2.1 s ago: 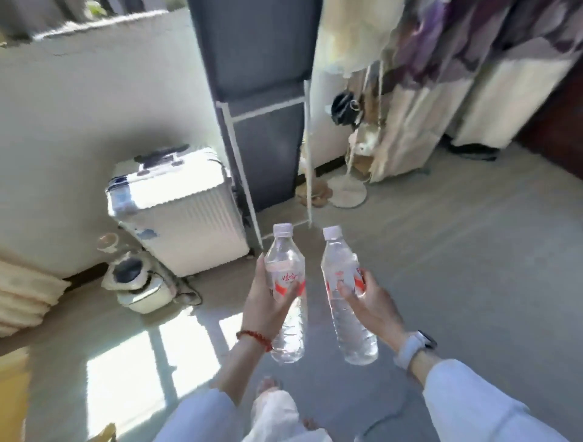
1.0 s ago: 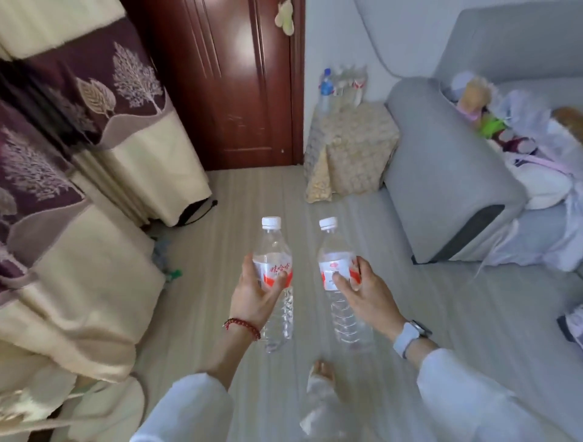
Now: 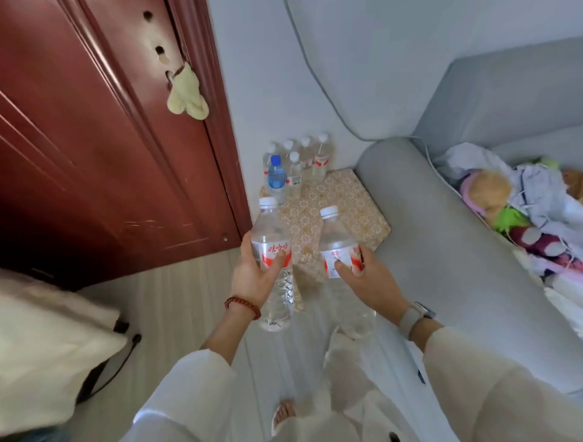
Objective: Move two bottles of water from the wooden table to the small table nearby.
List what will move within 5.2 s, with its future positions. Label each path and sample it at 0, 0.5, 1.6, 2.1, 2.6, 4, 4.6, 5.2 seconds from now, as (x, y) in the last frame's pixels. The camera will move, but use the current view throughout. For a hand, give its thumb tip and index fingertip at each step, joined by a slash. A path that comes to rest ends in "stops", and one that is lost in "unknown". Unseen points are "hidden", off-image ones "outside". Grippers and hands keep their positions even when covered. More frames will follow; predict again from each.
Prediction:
white-capped water bottle with red and white label: (272, 264) (318, 178) (318, 171) (314, 164) (314, 165) hidden hidden hidden
white-capped water bottle with red and white label: (344, 272) (350, 170) (339, 173) (326, 158) (327, 156) hidden hidden hidden
left hand: (282, 253)/(256, 230) (331, 179)/(309, 173) (319, 178)/(315, 165) (311, 170)/(310, 156) (313, 171)/(308, 158) unknown
right hand: (336, 264)/(346, 255) (343, 177)/(352, 163) (338, 170)/(339, 165) (323, 155)/(328, 153) (328, 153)/(327, 147) unknown

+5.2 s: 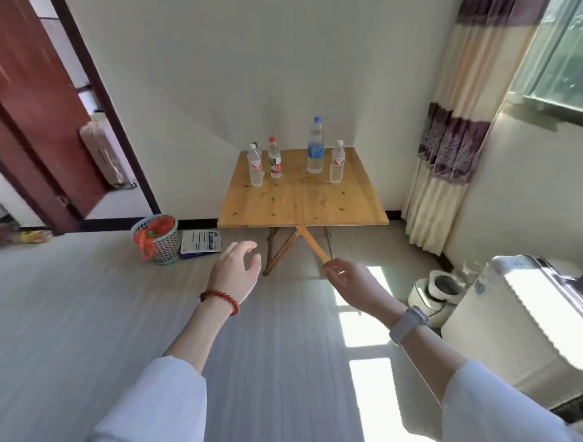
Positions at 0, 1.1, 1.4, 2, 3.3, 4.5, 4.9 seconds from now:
white-capped water bottle with red and white label: (255, 166) (255, 166) (256, 163) (263, 161) outside hidden hidden
red-capped water bottle: (274, 159) (274, 159) (275, 157) (286, 162) outside hidden hidden
left hand: (256, 253)/(255, 244) (255, 161)/(242, 152) (260, 162)/(252, 155) (268, 153)/(267, 160) outside unknown
right hand: (325, 266)/(321, 266) (275, 157)/(283, 154) (270, 159)/(280, 154) (281, 160)/(291, 163) outside unknown

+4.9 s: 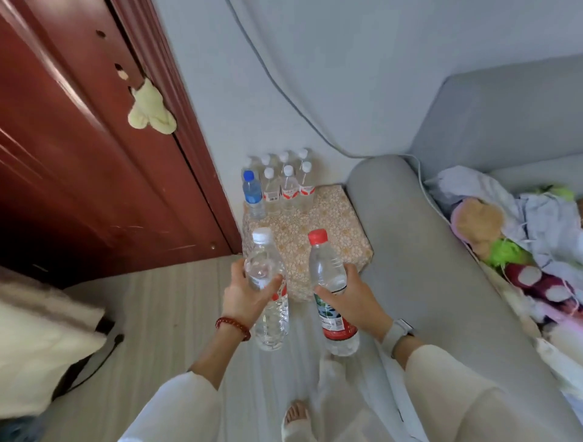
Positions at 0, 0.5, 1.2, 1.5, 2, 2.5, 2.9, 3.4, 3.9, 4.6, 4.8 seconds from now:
white-capped water bottle with red and white label: (267, 290) (267, 209) (258, 210) stops
red-capped water bottle: (332, 293) (310, 209) (278, 207) stops
left hand: (281, 275)/(253, 259) (281, 208)/(259, 202) (263, 213)/(250, 199) (259, 215)/(249, 200) (260, 215)/(246, 197) (187, 246)/(175, 244) outside unknown
right hand: (313, 286)/(331, 268) (303, 216)/(308, 198) (269, 210)/(277, 194) (270, 213)/(277, 195) (272, 210)/(281, 190) (217, 222)/(218, 226) outside unknown

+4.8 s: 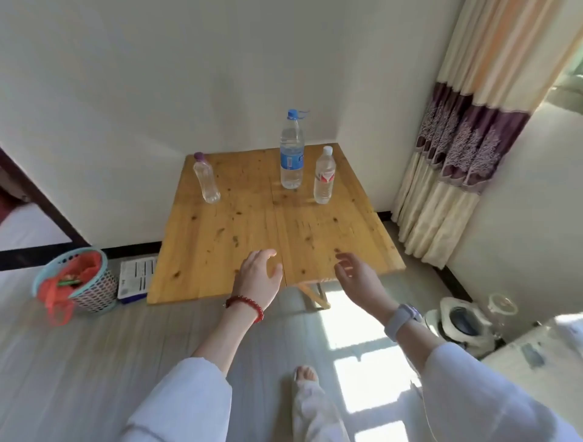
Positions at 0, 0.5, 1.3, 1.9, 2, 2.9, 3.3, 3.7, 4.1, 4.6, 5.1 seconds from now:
slim purple-capped water bottle: (206, 179) (206, 179) (205, 174) (259, 177) (281, 185) hidden hidden hidden hidden hidden hidden
white-capped water bottle with red, white and yellow label: (324, 176) (324, 173) (248, 185) (293, 188) (318, 205) hidden hidden hidden hidden hidden hidden
left hand: (278, 260)/(275, 250) (269, 185)/(265, 178) (217, 171)/(200, 165) (262, 157)/(261, 164) (291, 161)/(292, 169) unknown
right hand: (335, 261)/(335, 254) (312, 172)/(337, 163) (234, 175)/(251, 170) (283, 173)/(298, 169) (313, 183)/(329, 192) unknown

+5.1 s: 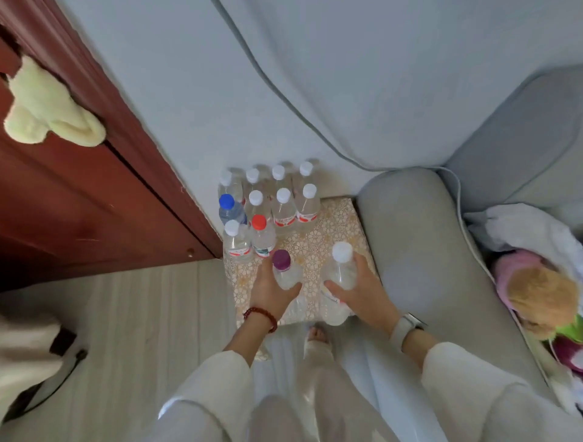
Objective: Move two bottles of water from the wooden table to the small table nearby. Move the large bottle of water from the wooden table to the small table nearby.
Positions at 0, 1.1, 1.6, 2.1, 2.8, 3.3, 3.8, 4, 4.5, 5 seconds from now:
slim purple-capped water bottle: (287, 275) (295, 235) (293, 231) (289, 233) stops
white-capped water bottle with red, white and yellow label: (338, 282) (319, 222) (310, 216) (310, 212) hidden hidden hidden hidden hidden hidden
left hand: (300, 285)/(277, 259) (289, 243)/(288, 232) (290, 236)/(288, 222) (276, 228)/(267, 214) unknown
right hand: (323, 282)/(340, 253) (319, 234)/(320, 221) (310, 226)/(309, 211) (302, 213)/(302, 197) unknown

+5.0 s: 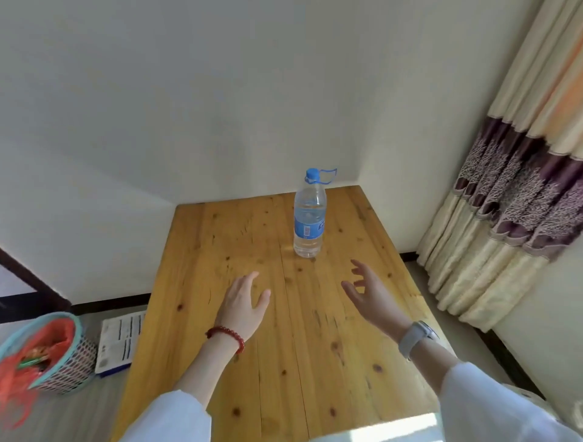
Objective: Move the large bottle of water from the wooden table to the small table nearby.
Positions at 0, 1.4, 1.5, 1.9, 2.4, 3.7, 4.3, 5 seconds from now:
large water bottle with blue label and handle: (310, 216) (327, 293) (339, 310) outside hidden hidden hidden hidden
left hand: (269, 290)/(259, 270) (330, 279)/(328, 274) (341, 293)/(338, 279) outside unknown
right hand: (342, 283)/(351, 259) (324, 292)/(341, 293) (333, 304)/(352, 306) outside unknown

